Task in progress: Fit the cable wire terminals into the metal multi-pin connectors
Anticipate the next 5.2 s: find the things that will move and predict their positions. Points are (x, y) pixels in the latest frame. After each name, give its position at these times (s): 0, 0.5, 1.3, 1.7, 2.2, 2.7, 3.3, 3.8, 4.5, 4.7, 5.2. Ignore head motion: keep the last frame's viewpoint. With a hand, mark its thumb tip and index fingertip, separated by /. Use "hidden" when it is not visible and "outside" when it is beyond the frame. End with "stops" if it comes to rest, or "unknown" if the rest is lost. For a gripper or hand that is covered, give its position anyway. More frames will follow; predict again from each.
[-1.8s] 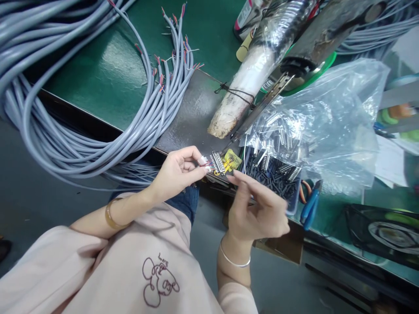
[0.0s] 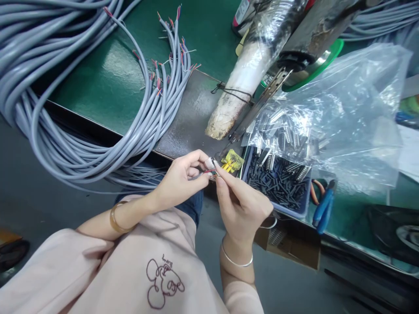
gray cable with colored wires: (206, 172) (204, 170) (207, 163) (202, 161) (210, 158) (201, 163) (197, 189) (193, 195) (197, 167) (200, 163) (198, 163)
metal multi-pin connector: (215, 166) (216, 166) (218, 158) (220, 153) (221, 154) (219, 158) (223, 188) (221, 192) (220, 157) stops
left hand: (215, 178)/(211, 170) (217, 176)/(203, 171) (215, 166)/(203, 163) (215, 163)/(205, 160) (217, 161)/(205, 159) (206, 169)/(209, 159) (204, 198)/(208, 186) (209, 197)/(208, 199) (214, 167)/(206, 166) (215, 164)/(206, 163) (215, 162)/(210, 163)
right hand: (217, 177)/(211, 166) (250, 189)/(274, 178) (220, 171)/(222, 179) (221, 167)/(223, 176) (222, 168)/(225, 178) (227, 176)/(232, 180) (216, 190)/(221, 196) (226, 183)/(232, 190) (219, 172)/(220, 180) (220, 167)/(221, 174) (220, 167)/(222, 174)

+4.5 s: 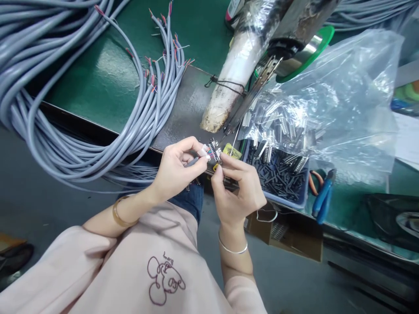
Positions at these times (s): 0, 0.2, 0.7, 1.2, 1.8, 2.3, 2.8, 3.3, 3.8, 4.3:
gray cable with colored wires: (193, 161) (196, 157) (194, 157) (193, 161) (193, 158) (197, 166) (198, 180) (199, 185) (206, 223) (200, 175)
metal multi-pin connector: (215, 151) (216, 148) (217, 148) (215, 150) (216, 147) (214, 156) (216, 171) (219, 185) (226, 228) (210, 185)
left hand: (210, 161)/(202, 160) (212, 158)/(202, 157) (211, 155)/(206, 157) (209, 159)/(206, 163) (207, 156)/(208, 160) (203, 169)/(202, 166) (203, 188)/(200, 178) (202, 195)/(202, 185) (201, 223)/(202, 223) (209, 184)/(207, 181)
right hand: (216, 166)/(217, 173) (217, 161)/(218, 168) (216, 161)/(218, 168) (218, 162)/(218, 168) (215, 158)/(216, 163) (221, 165)/(222, 172) (268, 214)/(246, 193) (215, 190)/(218, 179) (286, 189)/(273, 185) (264, 161)/(269, 167)

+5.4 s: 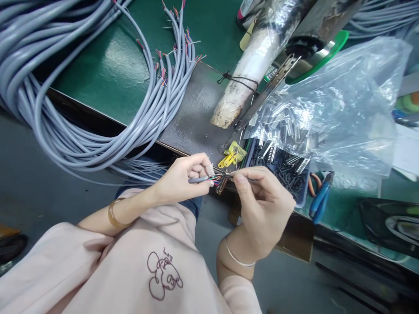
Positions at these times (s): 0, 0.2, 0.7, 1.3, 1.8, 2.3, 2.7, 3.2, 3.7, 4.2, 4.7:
gray cable with colored wires: (198, 180) (198, 181) (196, 183) (204, 175) (208, 162) (208, 150) (210, 144) (210, 154) (207, 158) (202, 154) (207, 148)
metal multi-pin connector: (222, 183) (222, 183) (216, 190) (216, 169) (218, 157) (220, 145) (222, 137) (220, 149) (217, 152) (224, 144) (226, 137)
left hand: (211, 188)/(207, 178) (212, 189)/(208, 179) (213, 191)/(214, 176) (218, 185)/(207, 183) (216, 170)/(204, 166) (218, 155)/(207, 156) (218, 148)/(212, 151) (227, 160)/(218, 156) (219, 165)/(207, 168) (214, 151)/(216, 160) (216, 143)/(217, 154)
right hand: (235, 172)/(229, 179) (233, 171)/(229, 179) (213, 178)/(207, 175) (222, 176)/(221, 164) (238, 176)/(243, 175) (225, 164)/(224, 168) (225, 159)/(225, 163) (222, 164)/(224, 166) (220, 165)/(222, 168) (223, 160)/(224, 168) (226, 157)/(228, 164)

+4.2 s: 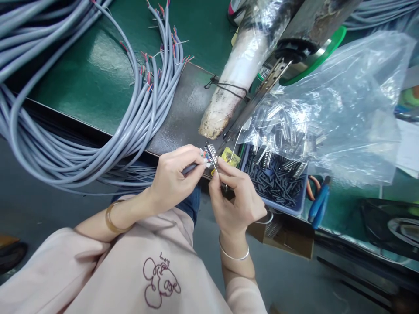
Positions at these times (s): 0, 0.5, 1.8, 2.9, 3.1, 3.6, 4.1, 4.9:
gray cable with colored wires: (190, 167) (194, 161) (192, 164) (146, 197) hidden hidden hidden hidden
metal multi-pin connector: (213, 156) (215, 149) (211, 151) (161, 201) hidden hidden hidden hidden
gray cable with colored wires: (124, 38) (124, 38) (124, 38) (124, 38) (124, 38) (137, 78) (315, 234) (198, 171)
left hand: (204, 162)/(206, 172) (205, 155)/(207, 167) (203, 157)/(204, 167) (170, 146)/(163, 146) (165, 119)/(149, 118) (118, 148)/(104, 135) unknown
right hand: (214, 171)/(214, 180) (217, 169)/(218, 177) (212, 167)/(208, 171) (226, 205)/(228, 198) (224, 200)/(228, 211) (262, 162)/(266, 167) (262, 165)/(267, 171) (283, 206)/(289, 225)

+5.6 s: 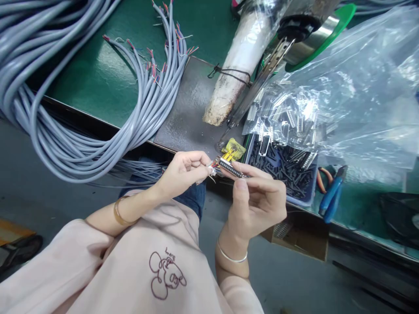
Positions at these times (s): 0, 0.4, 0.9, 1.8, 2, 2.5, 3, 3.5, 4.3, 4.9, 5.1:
gray cable with colored wires: (209, 167) (208, 167) (204, 165) (169, 181) (169, 185) (198, 157) (203, 150) (202, 147) (196, 153) (195, 159) (192, 165)
metal multi-pin connector: (230, 169) (227, 169) (245, 169) (260, 174) (243, 176) (221, 156) (223, 149) (223, 145) (223, 145) (222, 153) (222, 160)
left hand: (218, 172)/(207, 176) (219, 168)/(205, 173) (216, 171)/(202, 171) (169, 187)/(167, 191) (170, 192)/(169, 195) (211, 164)/(200, 165) (216, 151)/(205, 154) (217, 146)/(205, 152) (218, 149)/(208, 155) (215, 159)/(207, 158) (214, 167)/(211, 156)
right hand: (236, 177)/(239, 182) (230, 180)/(233, 184) (245, 176)/(250, 179) (261, 188)/(273, 180) (242, 185)/(250, 185) (225, 172)/(226, 175) (223, 163)/(224, 172) (222, 160)/(222, 166) (220, 157)/(221, 163) (222, 161)/(224, 169) (219, 165)/(222, 169)

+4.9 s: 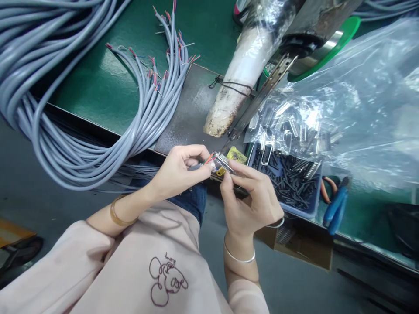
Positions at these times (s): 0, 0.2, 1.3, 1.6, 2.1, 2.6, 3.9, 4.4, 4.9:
gray cable with colored wires: (196, 167) (191, 174) (198, 169) (195, 165) (197, 160) (195, 163) (196, 161) (196, 166) (202, 178)
metal multi-pin connector: (223, 163) (223, 170) (220, 167) (219, 159) (220, 153) (219, 156) (221, 153) (220, 160) (218, 175)
left hand: (216, 170)/(208, 169) (215, 179)/(212, 168) (215, 178)/(204, 173) (212, 165)/(204, 166) (213, 157)/(204, 160) (213, 162)/(202, 163) (213, 160)/(209, 164) (213, 168)/(203, 167) (205, 187)/(211, 170)
right hand: (223, 172)/(225, 180) (220, 175)/(224, 180) (227, 175)/(230, 181) (219, 172)/(221, 179) (220, 164)/(223, 172) (218, 168)/(221, 178) (219, 163)/(223, 170) (221, 170)/(223, 172) (236, 205)/(229, 202)

